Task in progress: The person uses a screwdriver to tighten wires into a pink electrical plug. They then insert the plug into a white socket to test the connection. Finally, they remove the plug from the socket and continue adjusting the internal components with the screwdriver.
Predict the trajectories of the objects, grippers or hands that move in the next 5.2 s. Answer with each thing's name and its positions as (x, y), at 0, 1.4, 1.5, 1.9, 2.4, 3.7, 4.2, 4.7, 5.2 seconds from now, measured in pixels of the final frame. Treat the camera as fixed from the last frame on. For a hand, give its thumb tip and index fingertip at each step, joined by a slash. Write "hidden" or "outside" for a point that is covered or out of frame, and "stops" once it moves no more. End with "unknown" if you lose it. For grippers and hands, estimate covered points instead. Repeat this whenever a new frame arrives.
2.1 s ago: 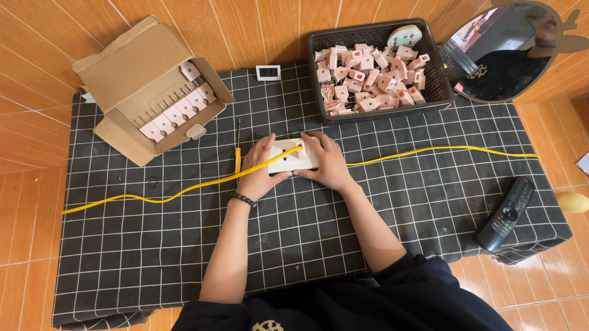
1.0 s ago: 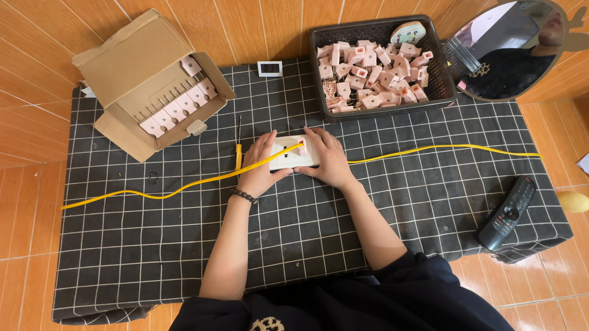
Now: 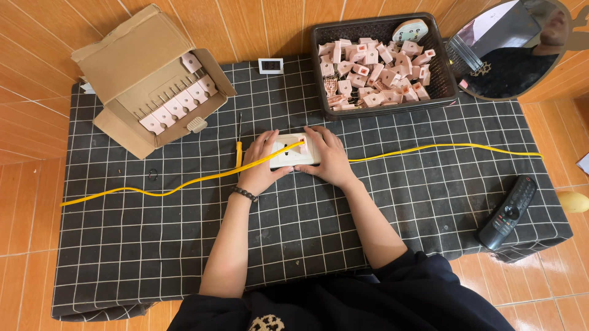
pink plug with yellow cable: (303, 145) (295, 150) (289, 147) (280, 144) (281, 143) (281, 144) (287, 145) (292, 140) (303, 141)
white socket with yellow cable: (294, 151) (296, 157) (296, 153) (328, 140) (334, 141) (371, 142) (383, 138) stops
left hand: (291, 169)/(278, 132) (290, 155)/(289, 147) (285, 152)/(283, 143) (276, 149)/(274, 138) (276, 148)/(273, 135) (283, 148)/(276, 136) (284, 148)/(282, 139) (287, 150)/(289, 140) (295, 155)/(299, 145)
right hand: (295, 171)/(305, 129) (294, 173)/(302, 129) (296, 174)/(303, 128) (332, 162)/(341, 124) (293, 169)/(289, 154) (319, 142)/(323, 128) (326, 138)/(329, 130) (303, 141)/(291, 150) (308, 137)/(299, 142)

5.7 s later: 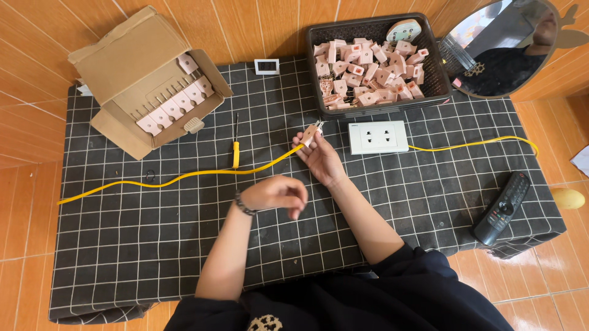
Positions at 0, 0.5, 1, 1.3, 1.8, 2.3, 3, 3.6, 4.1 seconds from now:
pink plug with yellow cable: (310, 135) (303, 139) (300, 143) (306, 140) (308, 137) (307, 138) stops
yellow-handled screwdriver: (237, 146) (237, 149) (250, 144) (256, 144) (263, 151) (270, 156) (263, 152) stops
left hand: (301, 197)/(303, 201) (253, 161)/(236, 153) (237, 140)/(237, 141) (253, 142)/(253, 142) (268, 153)/(266, 145) (274, 157)/(272, 151) (264, 154)/(264, 142) (257, 150)/(259, 145) (256, 156)/(256, 142)
right hand: (316, 131)/(304, 130) (312, 133)/(294, 128) (308, 136)/(291, 131) (314, 133)/(296, 128) (317, 131)/(299, 125) (315, 133)/(300, 124) (307, 139)/(303, 124) (303, 142)/(302, 127) (304, 142)/(302, 127)

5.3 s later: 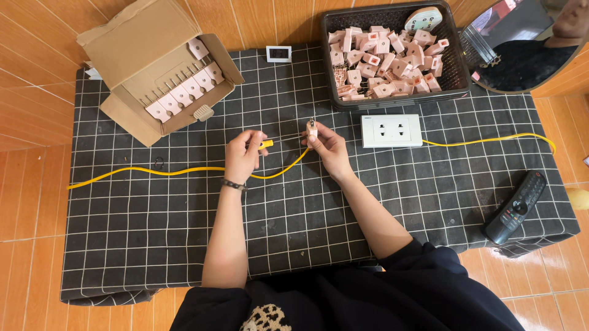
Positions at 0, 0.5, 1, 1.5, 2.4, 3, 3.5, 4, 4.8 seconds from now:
left hand: (260, 135)/(266, 137) (265, 140)/(264, 126) (270, 146)/(264, 121) (269, 144)/(264, 120) (265, 140)/(262, 123) (265, 135)/(263, 125) (268, 142)/(262, 122) stops

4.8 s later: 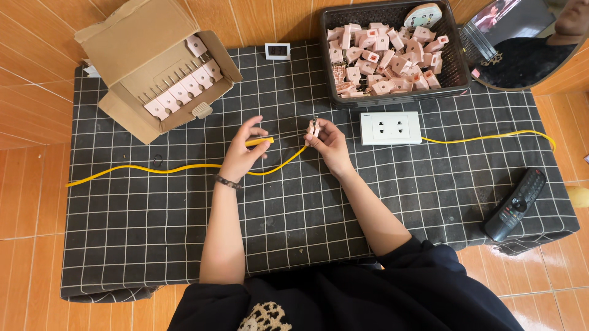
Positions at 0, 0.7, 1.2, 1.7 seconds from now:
left hand: (266, 142)/(261, 119) (258, 131)/(262, 127) stops

